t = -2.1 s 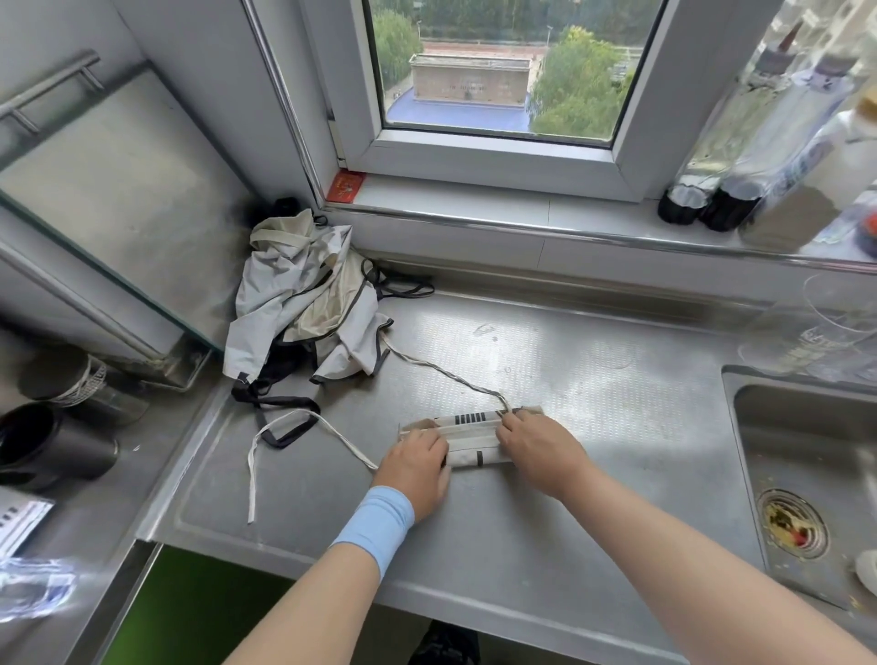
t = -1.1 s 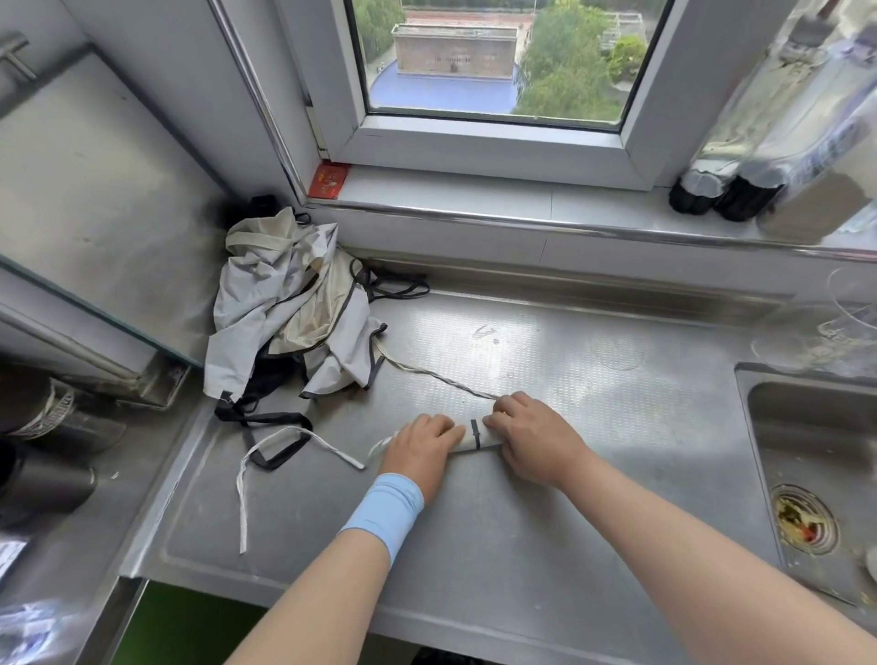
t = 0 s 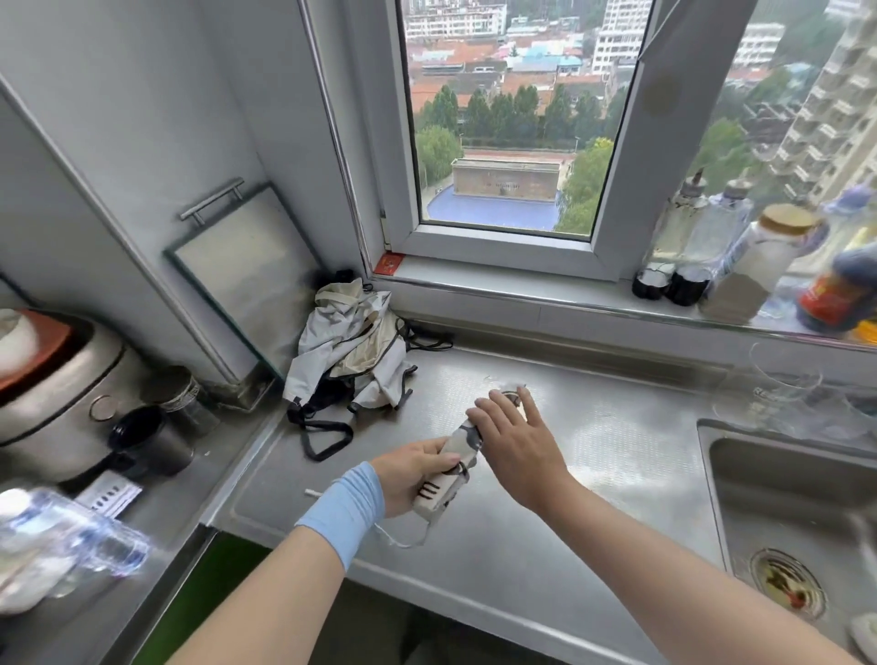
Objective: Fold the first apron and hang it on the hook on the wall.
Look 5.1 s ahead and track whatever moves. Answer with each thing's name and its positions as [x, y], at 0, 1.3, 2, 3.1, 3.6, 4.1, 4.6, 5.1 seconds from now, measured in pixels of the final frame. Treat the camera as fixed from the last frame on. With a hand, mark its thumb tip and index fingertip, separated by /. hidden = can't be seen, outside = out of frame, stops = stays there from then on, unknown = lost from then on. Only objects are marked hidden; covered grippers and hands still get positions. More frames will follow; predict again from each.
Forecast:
cream apron with black print and white ties: [459, 452] [347, 338] [341, 294] [357, 369] [335, 365] [374, 409] [383, 431] [346, 402]
left hand: [462, 463]/[471, 461] [363, 367]/[365, 357] [353, 301]/[362, 309] [362, 336]/[376, 354] [330, 336]/[348, 338] [362, 386]/[372, 402] [369, 405]/[371, 432] [354, 381]/[359, 394]
right hand: [494, 437]/[480, 414] [336, 309]/[350, 314] [351, 308]/[350, 330] [350, 314]/[356, 288] [352, 406]/[355, 416] [395, 374]/[405, 384] [385, 388]/[390, 385] [358, 407]/[358, 410]

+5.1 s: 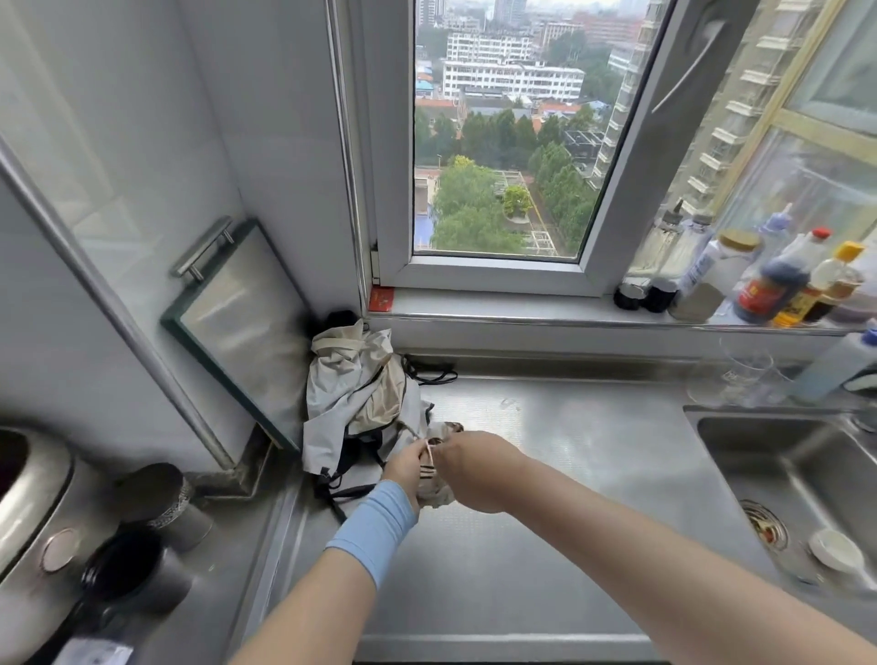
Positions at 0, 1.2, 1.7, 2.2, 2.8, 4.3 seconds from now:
cream apron with black print and white ties: [434, 466] [499, 461] [509, 485] [510, 495] [515, 503] [490, 478]
left hand: [429, 440]/[442, 455] [489, 471]/[494, 465] [496, 471]/[498, 473] [507, 480]/[513, 483] [505, 487]/[511, 479] [459, 481]/[463, 506]
right hand: [459, 470]/[454, 473] [493, 470]/[482, 448] [505, 472]/[500, 472] [500, 466]/[498, 469] [513, 487]/[524, 492] [503, 464]/[504, 471]

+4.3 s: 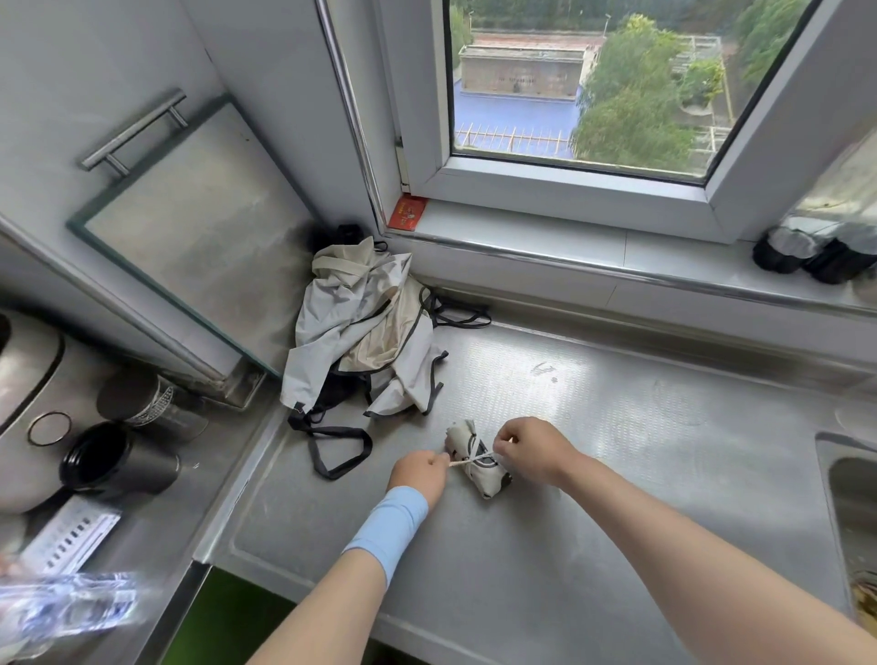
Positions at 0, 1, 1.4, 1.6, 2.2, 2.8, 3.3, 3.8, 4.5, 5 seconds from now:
cream apron with black print and white ties: [478, 459] [479, 445] [486, 454] [486, 452] [488, 451] [493, 458] [493, 451] [488, 450] [487, 449] [491, 440]
left hand: [437, 453]/[438, 481] [450, 445]/[447, 461] [493, 420]/[495, 424] [494, 414]/[496, 421] [499, 428]/[495, 441] [507, 448]/[499, 453] [482, 444]/[487, 452] [480, 439]/[484, 452] [455, 436]/[470, 448] [457, 436]/[473, 447]
right hand: [500, 448]/[498, 455] [510, 434]/[482, 427] [504, 439]/[481, 431] [489, 423]/[491, 429] [489, 419]/[487, 425] [506, 418]/[505, 419] [503, 444]/[501, 436] [486, 454]/[488, 452] [517, 442]/[544, 459] [519, 432]/[529, 442]

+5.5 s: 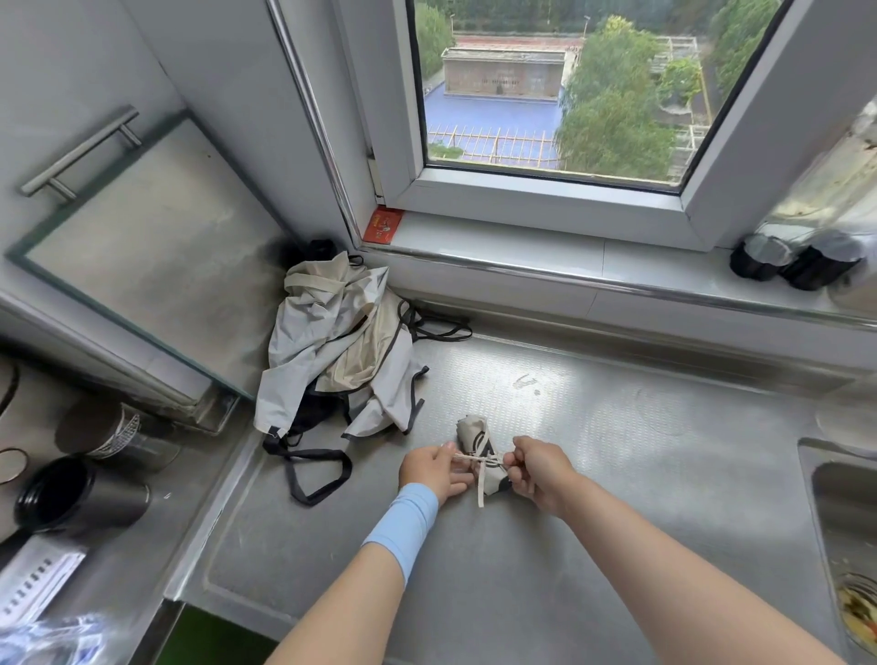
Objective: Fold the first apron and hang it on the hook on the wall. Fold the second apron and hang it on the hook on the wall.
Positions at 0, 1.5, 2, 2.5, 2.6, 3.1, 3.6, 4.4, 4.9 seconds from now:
cream apron with black print and white ties: [481, 457] [310, 290] outside outside outside hidden hidden hidden hidden
left hand: [449, 446]/[463, 461] [300, 314]/[300, 261] outside unknown
right hand: [516, 445]/[517, 457] [300, 257]/[297, 270] outside unknown

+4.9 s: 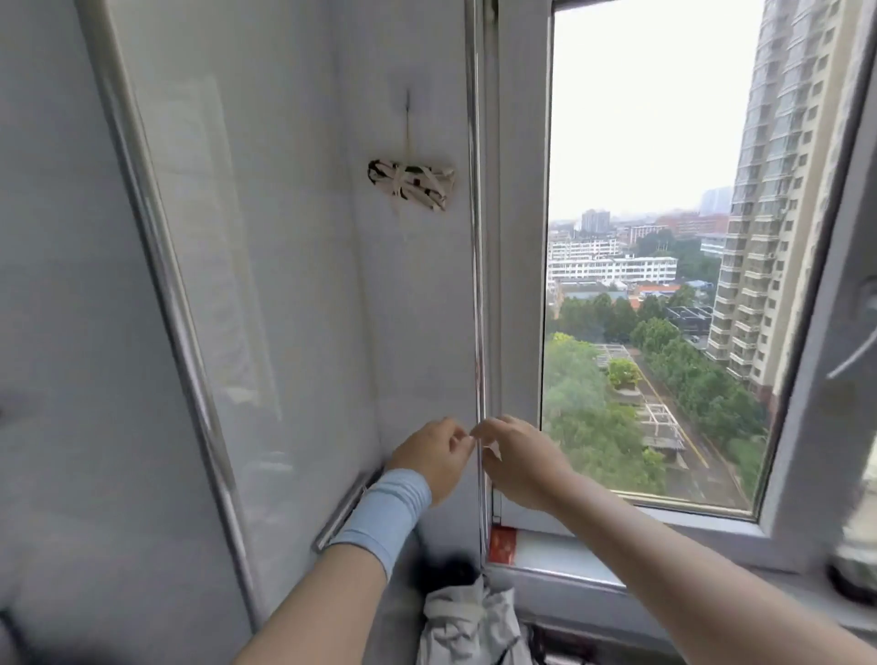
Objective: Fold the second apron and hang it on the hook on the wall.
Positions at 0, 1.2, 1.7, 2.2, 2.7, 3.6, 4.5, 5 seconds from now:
beige WASHING apron with black straps: [469, 627] outside outside outside outside hidden hidden hidden
left hand: [471, 432]/[465, 436] outside/[462, 617] outside/[501, 629] outside outside outside unknown
right hand: [487, 445]/[469, 431] [496, 633]/[499, 622] [571, 635]/[582, 632] outside outside outside unknown

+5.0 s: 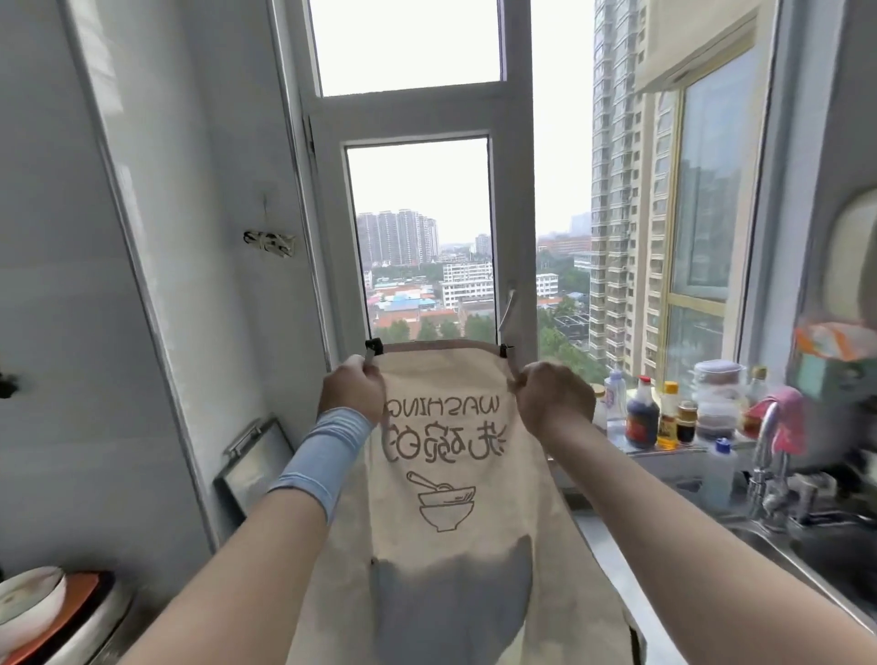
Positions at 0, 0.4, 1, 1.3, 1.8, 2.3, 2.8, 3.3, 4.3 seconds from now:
beige WASHING apron with black straps: [449, 535] [490, 515] [524, 581] [539, 608] [530, 611] [476, 629] [489, 634] [497, 606] [494, 620]
left hand: [371, 361]/[376, 380] [420, 412]/[426, 414] [481, 525]/[481, 513] [502, 585]/[490, 575] [507, 578]/[474, 550] [377, 575]/[365, 559] [452, 566]/[450, 553] [465, 534]/[445, 523] [440, 570]/[451, 576]
right hand: [514, 370]/[524, 384] [525, 414]/[527, 426] [512, 530]/[503, 519] [512, 574]/[518, 548] [477, 562]/[484, 565] [469, 578]/[453, 582] [494, 584]/[486, 578] [512, 529]/[512, 536] [519, 571]/[516, 580]

